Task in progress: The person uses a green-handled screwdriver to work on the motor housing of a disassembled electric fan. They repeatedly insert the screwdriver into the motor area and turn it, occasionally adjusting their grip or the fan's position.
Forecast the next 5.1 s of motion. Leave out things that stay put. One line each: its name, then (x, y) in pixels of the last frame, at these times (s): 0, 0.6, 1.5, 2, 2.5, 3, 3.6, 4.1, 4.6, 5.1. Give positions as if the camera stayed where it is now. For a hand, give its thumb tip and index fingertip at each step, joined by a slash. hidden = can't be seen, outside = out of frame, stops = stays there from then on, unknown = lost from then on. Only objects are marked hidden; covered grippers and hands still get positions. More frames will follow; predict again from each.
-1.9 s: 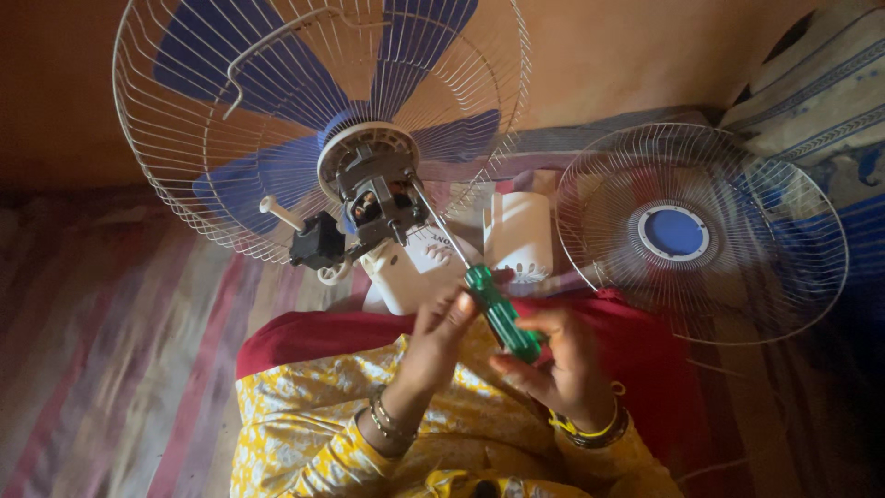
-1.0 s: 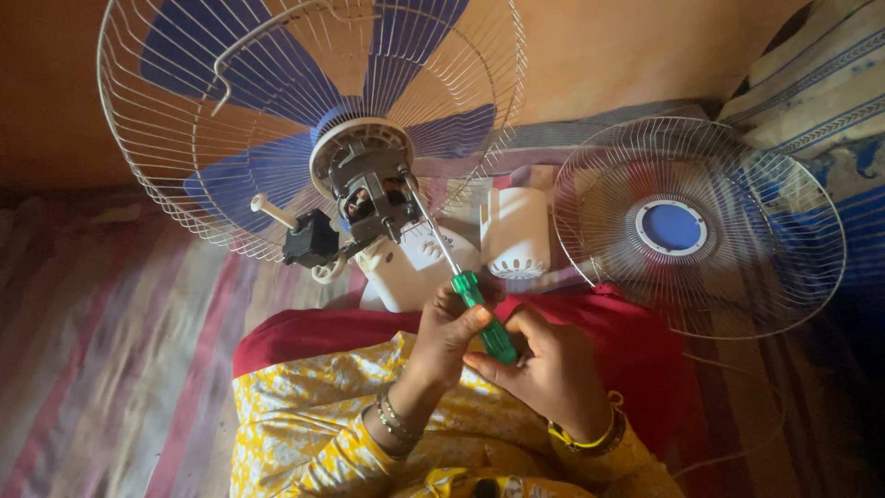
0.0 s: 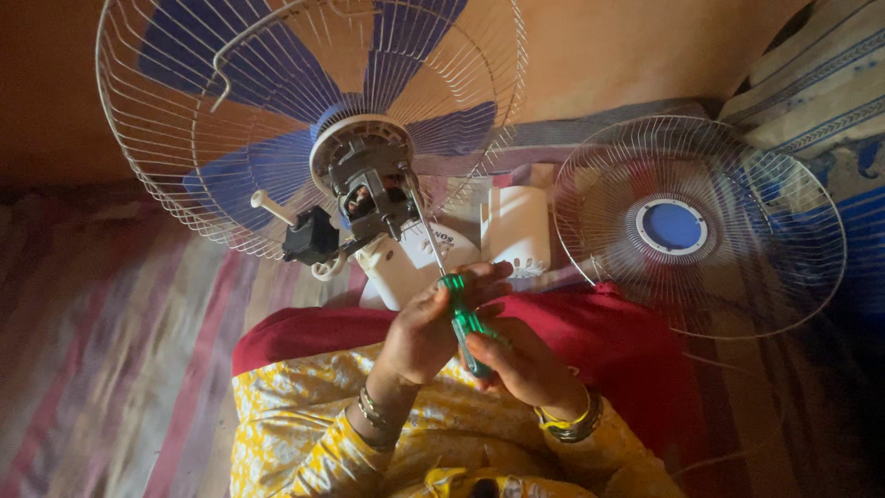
green-handled screwdriver: (451, 282) (449, 283) (444, 278) (455, 269) (448, 277) (468, 279) (481, 294) (482, 308) (486, 306) (477, 304)
table fan with blue blades and exposed motor: (362, 154) (362, 154) (362, 154) (362, 154) (362, 154) (353, 162) (355, 168) (362, 177) (361, 174) (347, 173)
left hand: (441, 296)/(483, 273) (457, 286)/(465, 269) (453, 273)/(461, 269) (451, 271)/(468, 262) (456, 277)/(459, 267) (433, 252)/(403, 221) (431, 231)/(404, 195) (434, 232)/(381, 179) (429, 234)/(386, 182) (418, 226)/(376, 179)
right hand: (473, 337)/(474, 364) (459, 359)/(473, 361) (455, 330)/(459, 349) (489, 295)/(469, 329) (460, 365)/(477, 314) (482, 334)/(492, 304) (523, 329)/(507, 330) (490, 340)/(501, 302) (511, 330)/(490, 294) (483, 328)/(477, 285)

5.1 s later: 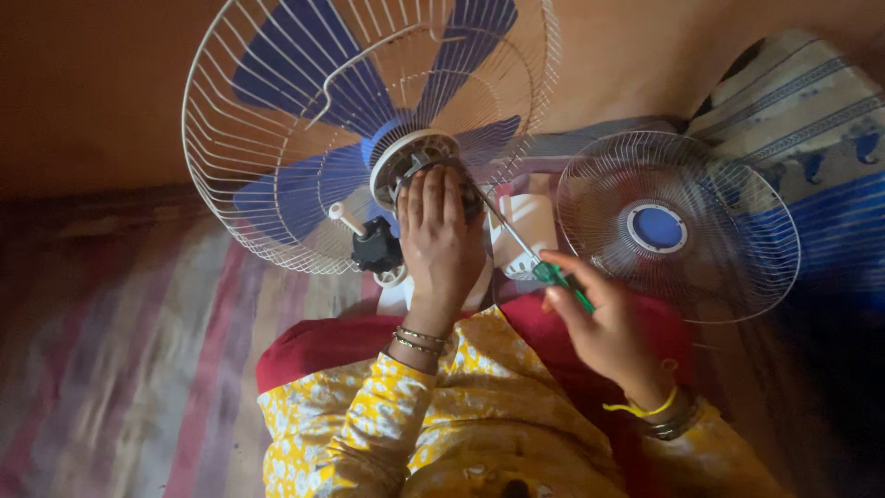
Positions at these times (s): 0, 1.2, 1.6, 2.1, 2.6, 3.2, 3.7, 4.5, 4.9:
table fan with blue blades and exposed motor: (415, 165) (413, 167) (412, 166) (414, 162) (415, 165) (416, 167) (412, 164) (401, 147) (401, 158)
left hand: (480, 208)/(448, 167) (481, 213)/(456, 167) (475, 210)/(463, 175) (475, 211)/(462, 170) (534, 257)/(542, 249) (479, 205)/(441, 164) (486, 215)/(454, 168) (475, 205)/(456, 158) (480, 201)/(454, 161)
right hand: (548, 288)/(539, 252) (534, 294)/(526, 260) (550, 291)/(534, 263) (538, 283)/(539, 251) (534, 290)/(546, 268) (540, 295)/(547, 272) (549, 294)/(556, 274) (562, 284)/(560, 270) (566, 282)/(557, 272)

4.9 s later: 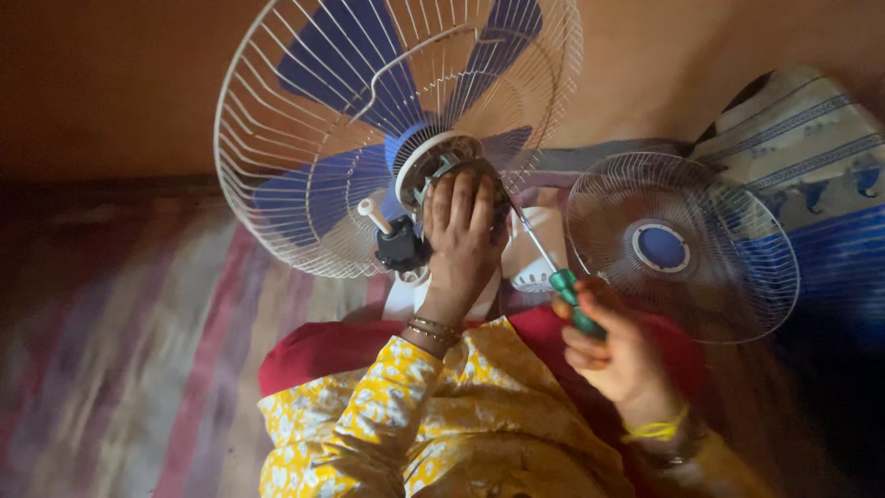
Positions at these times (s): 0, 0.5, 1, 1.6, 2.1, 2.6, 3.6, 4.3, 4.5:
green-handled screwdriver: (561, 279) (527, 287) (518, 269) (546, 288) (545, 266) (545, 265) (549, 266) (561, 281) (599, 295)
table fan with blue blades and exposed motor: (438, 166) (454, 169) (454, 169) (454, 169) (446, 160) (444, 151) (445, 161) (448, 156) (421, 180)
left hand: (507, 214)/(487, 173) (517, 294)/(503, 260) (520, 268)/(523, 266) (481, 262)/(475, 242) (496, 193)/(472, 145) (492, 209)/(478, 145) (493, 206)/(486, 161) (492, 214)/(482, 155) (483, 279)/(465, 235)
right hand: (588, 300)/(579, 290) (531, 320)/(531, 297) (519, 329)/(542, 290) (559, 333)/(567, 309) (553, 304)/(560, 276) (552, 306)/(558, 278) (563, 288)/(550, 261) (559, 323)/(572, 282) (564, 351)/(582, 310)

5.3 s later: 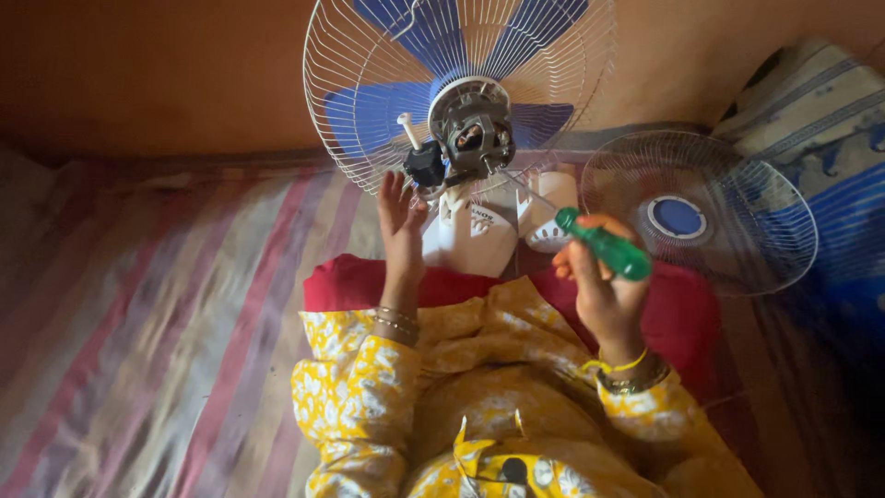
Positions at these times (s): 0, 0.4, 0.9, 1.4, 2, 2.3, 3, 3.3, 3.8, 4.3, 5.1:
green-handled screwdriver: (568, 220) (602, 103) (581, 178) (536, 252) (533, 250) (535, 247) (534, 250) (535, 250) (535, 248) (536, 249) (533, 256)
left hand: (421, 206)/(388, 171) (369, 243)/(376, 212) (429, 263)/(453, 254) (514, 223)/(526, 227) (517, 220)/(528, 225) (516, 219)/(530, 226) (518, 221)/(529, 227) (520, 219)/(530, 227) (520, 220)/(531, 228) (518, 220)/(530, 228) (509, 216)/(527, 216)
right hand: (577, 246)/(584, 224) (567, 107)/(580, 100) (597, 145)/(622, 145) (517, 312)/(533, 270) (511, 303)/(523, 266) (512, 298)/(524, 264) (514, 294)/(525, 268) (513, 291)/(525, 265) (513, 292)/(525, 268) (514, 291)/(525, 266) (518, 281)/(527, 276)

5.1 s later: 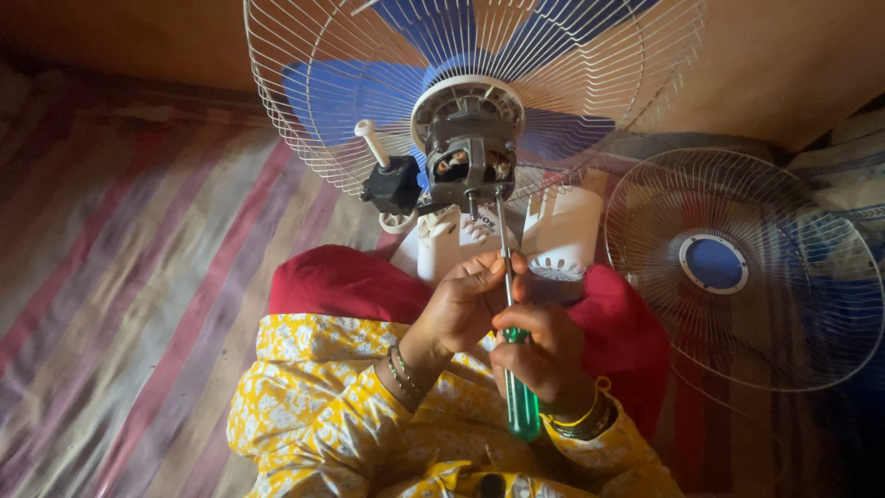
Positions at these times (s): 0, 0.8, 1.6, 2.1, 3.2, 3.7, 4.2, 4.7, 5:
green-handled screwdriver: (513, 321) (542, 308) (535, 304) (563, 290) (566, 288) (576, 289) (581, 287) (567, 288) (549, 292)
table fan with blue blades and exposed motor: (467, 123) (467, 123) (461, 109) (455, 105) (455, 100) (464, 105) (466, 107) stops
left hand: (497, 262)/(517, 267) (508, 248)/(527, 235) (471, 164)/(493, 155) (479, 158)/(503, 158) (478, 156)/(500, 154) (492, 163)/(521, 157) (488, 165)/(512, 168) (494, 165)/(515, 165) (490, 164)/(509, 162)
right hand: (489, 348)/(497, 352) (532, 368)/(549, 330) (533, 353)/(543, 323) (595, 340)/(581, 302) (570, 323)/(589, 291) (563, 310)/(549, 281) (574, 308)/(567, 271) (554, 299)/(559, 250) (534, 298)/(537, 249)

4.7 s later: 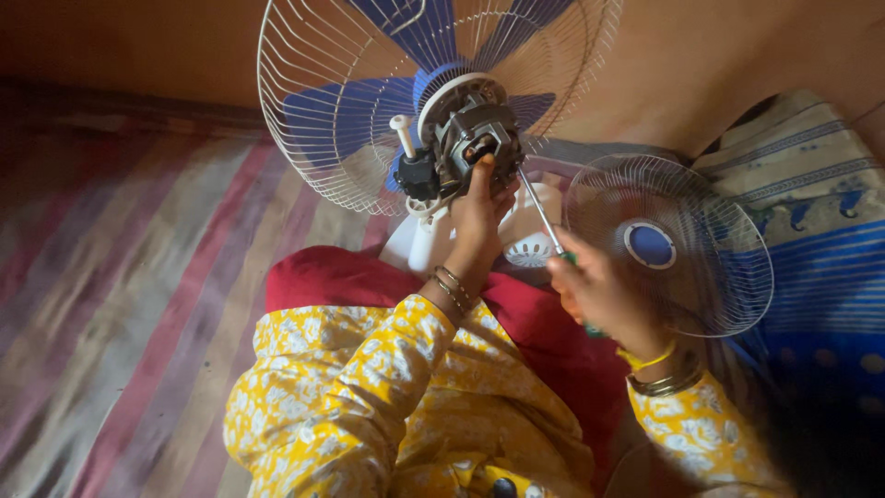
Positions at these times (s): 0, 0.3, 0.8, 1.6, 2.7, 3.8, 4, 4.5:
green-handled screwdriver: (563, 255) (550, 259) (535, 233) (536, 270) (583, 264) (558, 265) (563, 263) (568, 263)
left hand: (487, 163)/(499, 166) (484, 162)/(494, 163) (481, 163)/(497, 160) (511, 206)/(513, 214) (447, 157)/(472, 155) (460, 161)/(501, 159) stops
right hand: (554, 264)/(553, 225) (539, 263)/(535, 226) (529, 271)/(548, 212) (571, 265)/(525, 278) (569, 283)/(580, 257) (569, 273)/(555, 293) (563, 273)/(555, 290) (585, 273)/(564, 280)

